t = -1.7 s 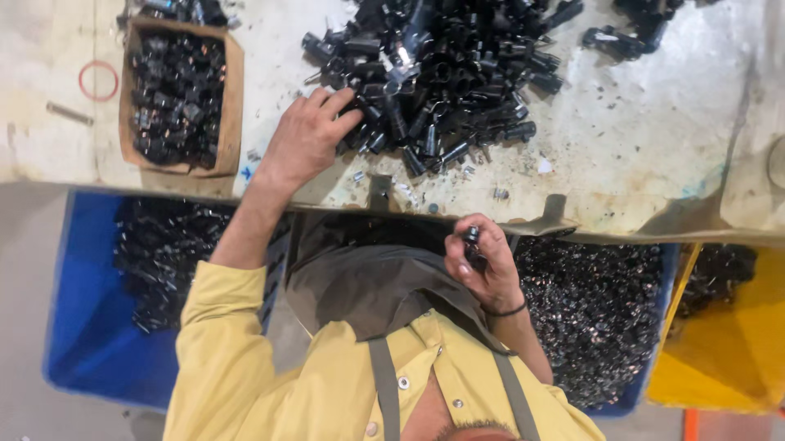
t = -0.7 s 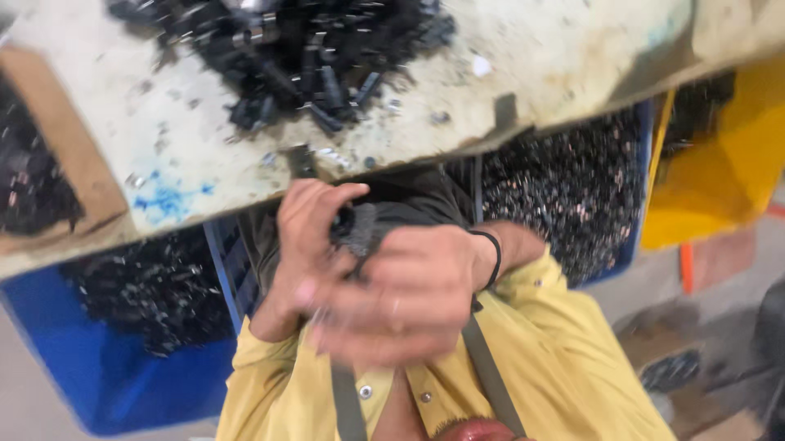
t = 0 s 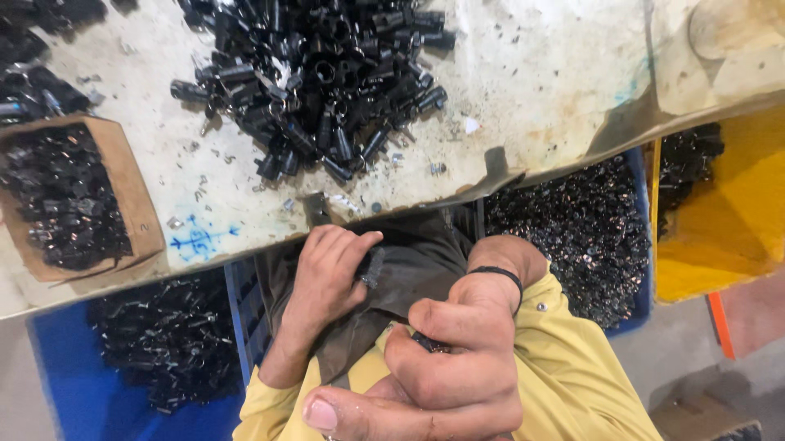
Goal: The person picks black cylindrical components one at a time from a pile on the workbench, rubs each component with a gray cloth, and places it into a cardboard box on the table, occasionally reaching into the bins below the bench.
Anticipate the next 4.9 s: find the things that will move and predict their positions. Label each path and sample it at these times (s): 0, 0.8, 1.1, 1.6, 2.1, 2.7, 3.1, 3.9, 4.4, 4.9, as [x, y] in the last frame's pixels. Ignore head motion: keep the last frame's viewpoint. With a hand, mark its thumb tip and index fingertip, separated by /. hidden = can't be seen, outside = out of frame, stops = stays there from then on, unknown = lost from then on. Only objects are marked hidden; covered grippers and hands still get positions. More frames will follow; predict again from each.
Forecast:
black cylindrical socket: hidden hidden hidden hidden hidden hidden hidden hidden [205, 152] [368, 249]
handful of small black inserts: [430, 343] [476, 362] [481, 364] [494, 363] [520, 346] hidden hidden [420, 205] [423, 203] [386, 243]
left hand: [354, 274]/[376, 234] [361, 275]/[383, 232] [363, 274]/[386, 230] [359, 271]/[383, 227] [374, 254]/[380, 227] [383, 275]/[370, 205] [369, 293]/[371, 206] [271, 160]/[275, 127] [209, 159]/[209, 143] [385, 265]/[366, 196]
right hand: [342, 404]/[318, 425] [354, 413]/outside [361, 415]/outside [382, 425]/outside [391, 426]/[383, 436] [381, 261]/[380, 254] [382, 268]/[376, 260] [428, 181]/[408, 177] [432, 194]/[405, 174] [386, 249]/[390, 240]

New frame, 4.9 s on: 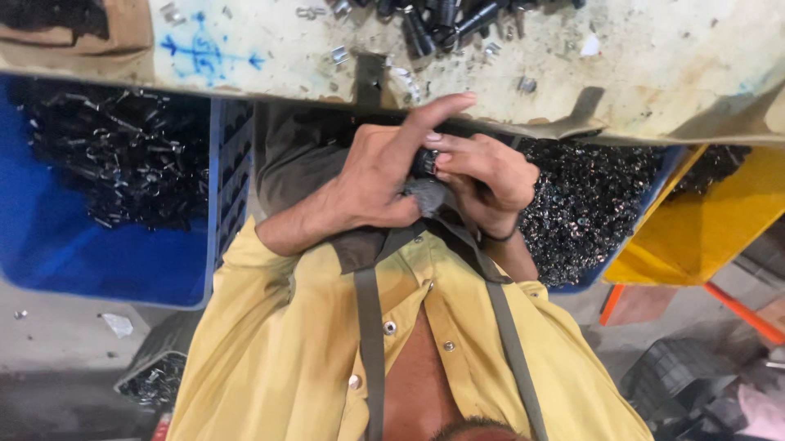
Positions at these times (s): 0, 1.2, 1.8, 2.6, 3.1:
black cylindrical socket: hidden outside [395, 131] hidden hidden
black cylindrical socket: hidden hidden hidden outside [382, 145]
handful of small black inserts: [439, 162] [507, 117] [466, 146] [454, 114] [478, 140]
left hand: [426, 186]/[455, 96] outside [427, 149]/[422, 131] outside/[130, 2] [423, 153]/[419, 111]
right hand: [436, 168]/[447, 161] [523, 113]/[515, 77] [493, 151]/[492, 135] [471, 125]/[460, 90] [507, 129]/[480, 131]

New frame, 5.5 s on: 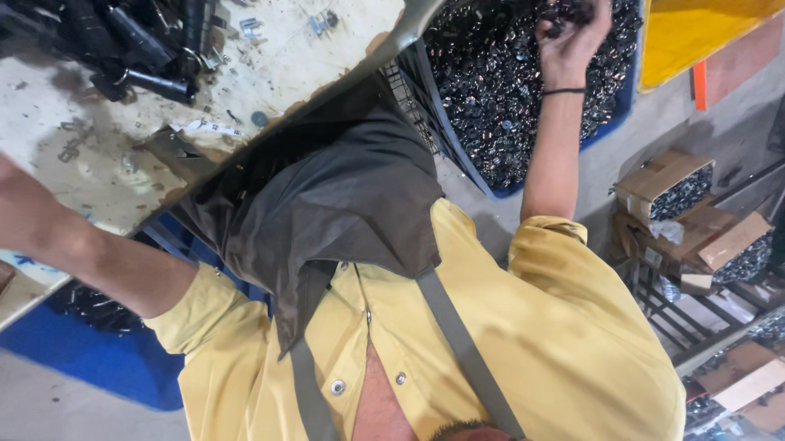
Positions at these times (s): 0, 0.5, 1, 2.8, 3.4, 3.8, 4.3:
black cylindrical socket: hidden hidden hidden hidden hidden [254, 192] [297, 197]
handful of small black inserts: hidden [570, 22] [528, 36] hidden [343, 133] [313, 166] [310, 192]

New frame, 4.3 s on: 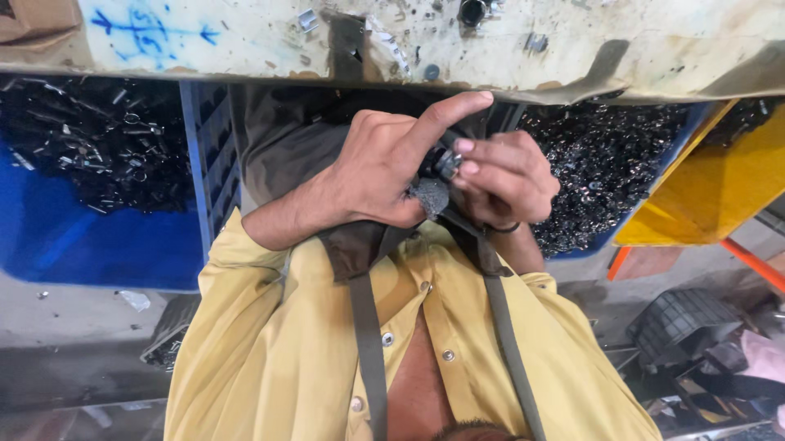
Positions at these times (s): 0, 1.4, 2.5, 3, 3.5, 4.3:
black cylindrical socket: hidden hidden hidden hidden outside [406, 138]
handful of small black inserts: [450, 163] [516, 142] hidden [473, 112] [482, 124] [472, 157]
left hand: [433, 186]/[470, 95] outside [411, 198]/[474, 100] [215, 105]/[148, 28] outside [437, 172]/[435, 127]
right hand: [445, 162]/[464, 158] [541, 127]/[511, 117] [425, 180]/[430, 162] [505, 94]/[470, 80] [508, 120]/[498, 115] [490, 169]/[499, 150]

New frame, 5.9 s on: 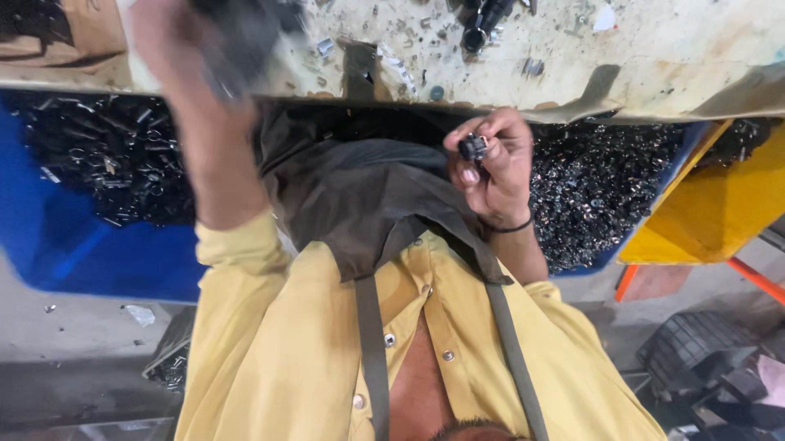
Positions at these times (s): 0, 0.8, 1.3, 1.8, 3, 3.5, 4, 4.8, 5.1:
black cylindrical socket: [264, 17] [393, 168] hidden hidden hidden hidden hidden hidden hidden
handful of small black inserts: [472, 148] [473, 129] [474, 116] [471, 139] [486, 113] [468, 125] hidden hidden hidden
left hand: [205, 34]/outside [370, 186]/[402, 100] unknown
right hand: [499, 148]/[491, 134] [422, 182]/[427, 159] [503, 131]/[473, 107] [498, 142]/[484, 127] [519, 111]/[476, 95] [496, 131]/[486, 111] [437, 183]/[450, 173] [627, 157]/[657, 166] [592, 157]/[633, 176]

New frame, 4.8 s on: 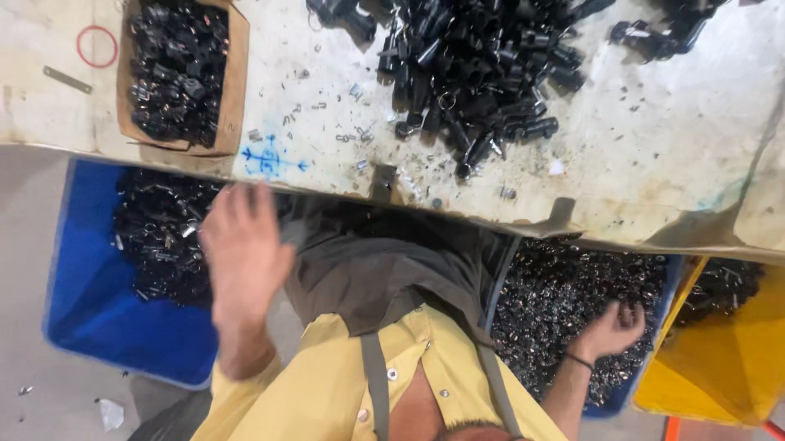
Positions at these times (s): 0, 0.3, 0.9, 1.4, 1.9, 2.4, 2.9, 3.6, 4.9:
black cylindrical socket: hidden hidden hidden hidden [517, 124] [456, 216] [450, 227] hidden hidden
handful of small black inserts: hidden hidden [588, 326] [620, 340] [613, 295] [503, 225] [487, 248] [507, 220] [505, 235]
left hand: [298, 238]/[265, 177] [472, 165]/[538, 101] [517, 89]/[538, 71] [513, 80]/[527, 59] [530, 135]/[539, 126] [468, 226]/[470, 208] [455, 241]/[477, 193] [273, 241]/[243, 202] [451, 175]/[459, 150]
right hand: [612, 287]/[643, 299] [583, 286]/[625, 308] [623, 311]/[631, 299] [659, 321]/[657, 315] [638, 292]/[644, 281] [495, 214]/[493, 205] [466, 231]/[471, 224] [523, 203]/[507, 181] [518, 224]/[517, 207]

